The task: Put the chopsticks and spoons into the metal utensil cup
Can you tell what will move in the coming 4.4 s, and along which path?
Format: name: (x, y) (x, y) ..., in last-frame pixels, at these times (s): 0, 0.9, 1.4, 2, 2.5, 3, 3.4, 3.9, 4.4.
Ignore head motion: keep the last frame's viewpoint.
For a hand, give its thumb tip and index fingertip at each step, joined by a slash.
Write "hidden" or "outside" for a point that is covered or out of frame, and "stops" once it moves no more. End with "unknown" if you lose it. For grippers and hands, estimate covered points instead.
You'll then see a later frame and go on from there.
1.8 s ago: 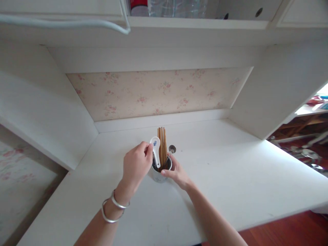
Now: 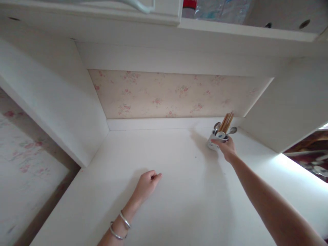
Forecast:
right hand: (211, 140)/(218, 136) (213, 144)/(221, 139) (224, 153)/(233, 149) (159, 175)/(164, 185) (160, 177)/(164, 187) stops

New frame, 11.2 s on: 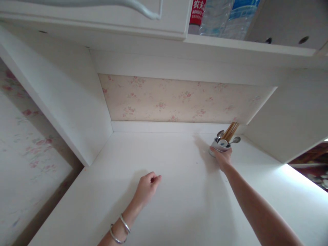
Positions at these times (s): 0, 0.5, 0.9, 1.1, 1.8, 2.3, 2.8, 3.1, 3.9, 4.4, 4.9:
perforated metal utensil cup: (200, 155) (188, 160) (157, 197) (154, 190) (143, 196) (165, 210) (187, 198) (186, 192) (176, 183) (179, 187) (179, 187)
white ceramic spoon: (223, 143) (223, 143) (223, 143) (223, 143) (139, 172) (131, 166) (141, 133) (149, 137) (148, 141) stops
bunch of wooden chopsticks and metal spoons: (230, 133) (230, 133) (230, 133) (143, 171) (144, 175) (146, 186) (136, 160) (135, 154) (134, 144) (130, 145) (137, 147)
left hand: (161, 176)/(155, 185) (150, 165)/(152, 162) (128, 160)/(132, 154) (130, 160)/(134, 157) (131, 160)/(136, 162) (138, 161)/(135, 163) (143, 132)/(141, 130) (148, 138)/(148, 136) (147, 129)/(145, 128) (133, 128)/(127, 126) (149, 134)/(149, 131)

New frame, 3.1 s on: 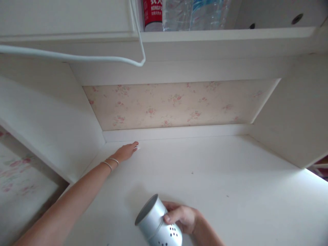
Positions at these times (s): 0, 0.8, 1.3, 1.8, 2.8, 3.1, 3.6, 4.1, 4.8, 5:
perforated metal utensil cup: (159, 224) (153, 209) (155, 215) (153, 216) (153, 164) (148, 142) stops
bunch of wooden chopsticks and metal spoons: (120, 168) (124, 155) (121, 156) (127, 158) (122, 155) stops
left hand: (137, 148)/(138, 145) (137, 138)/(136, 137) (122, 137)/(117, 136) (139, 143)/(139, 140) (137, 188)/(132, 194) (137, 189)/(132, 196) stops
right hand: (166, 224)/(148, 215) (163, 220)/(148, 211) (161, 220)/(145, 210) (161, 222)/(145, 213) (153, 168)/(162, 156) (145, 145)/(153, 137) (145, 146)/(157, 138) (140, 189)/(140, 192) (139, 212)/(135, 214) (139, 212)/(135, 214)

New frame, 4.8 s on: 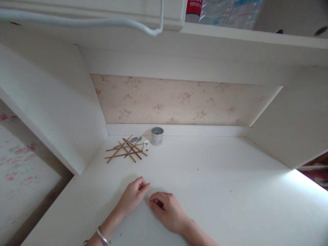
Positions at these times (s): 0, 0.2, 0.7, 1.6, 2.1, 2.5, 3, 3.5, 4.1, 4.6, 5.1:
left hand: (150, 183)/(144, 190) (150, 184)/(144, 191) (150, 184)/(144, 191) (150, 183)/(144, 191) (150, 184)/(144, 191) (150, 184)/(144, 191) (151, 184)/(144, 191) (150, 184)/(144, 191) (143, 171)/(138, 177) (147, 141)/(142, 138) (147, 146)/(141, 140)

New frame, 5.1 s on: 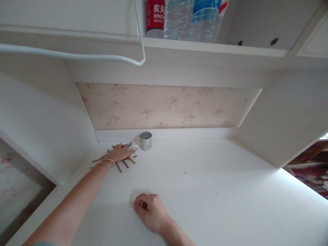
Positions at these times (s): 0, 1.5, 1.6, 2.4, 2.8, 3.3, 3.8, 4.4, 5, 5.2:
perforated metal utensil cup: (146, 141) (146, 141) (146, 141) (144, 142) (149, 145) (157, 174) (156, 178) stops
white ceramic spoon: (134, 151) (129, 188) stops
bunch of wooden chopsticks and metal spoons: (116, 158) (105, 193) stops
single wooden chopstick: hidden (103, 190) (103, 190) (103, 190) (103, 190) (103, 190) (103, 190) (106, 187) (121, 155) (136, 143)
left hand: (134, 151)/(130, 146) (159, 221)/(148, 233) (158, 226)/(148, 235) (156, 226)/(147, 234) (157, 227)/(149, 234) (158, 224)/(147, 232) (145, 207)/(136, 218) (109, 188)/(112, 186) (122, 162)/(120, 157) (140, 148)/(137, 144)
right hand: (137, 205)/(133, 208) (150, 184)/(150, 185) (148, 179)/(148, 178) (143, 143)/(144, 141) (150, 146)/(151, 144) (162, 179)/(161, 176) (160, 192)/(158, 181) (176, 173)/(174, 175) stops

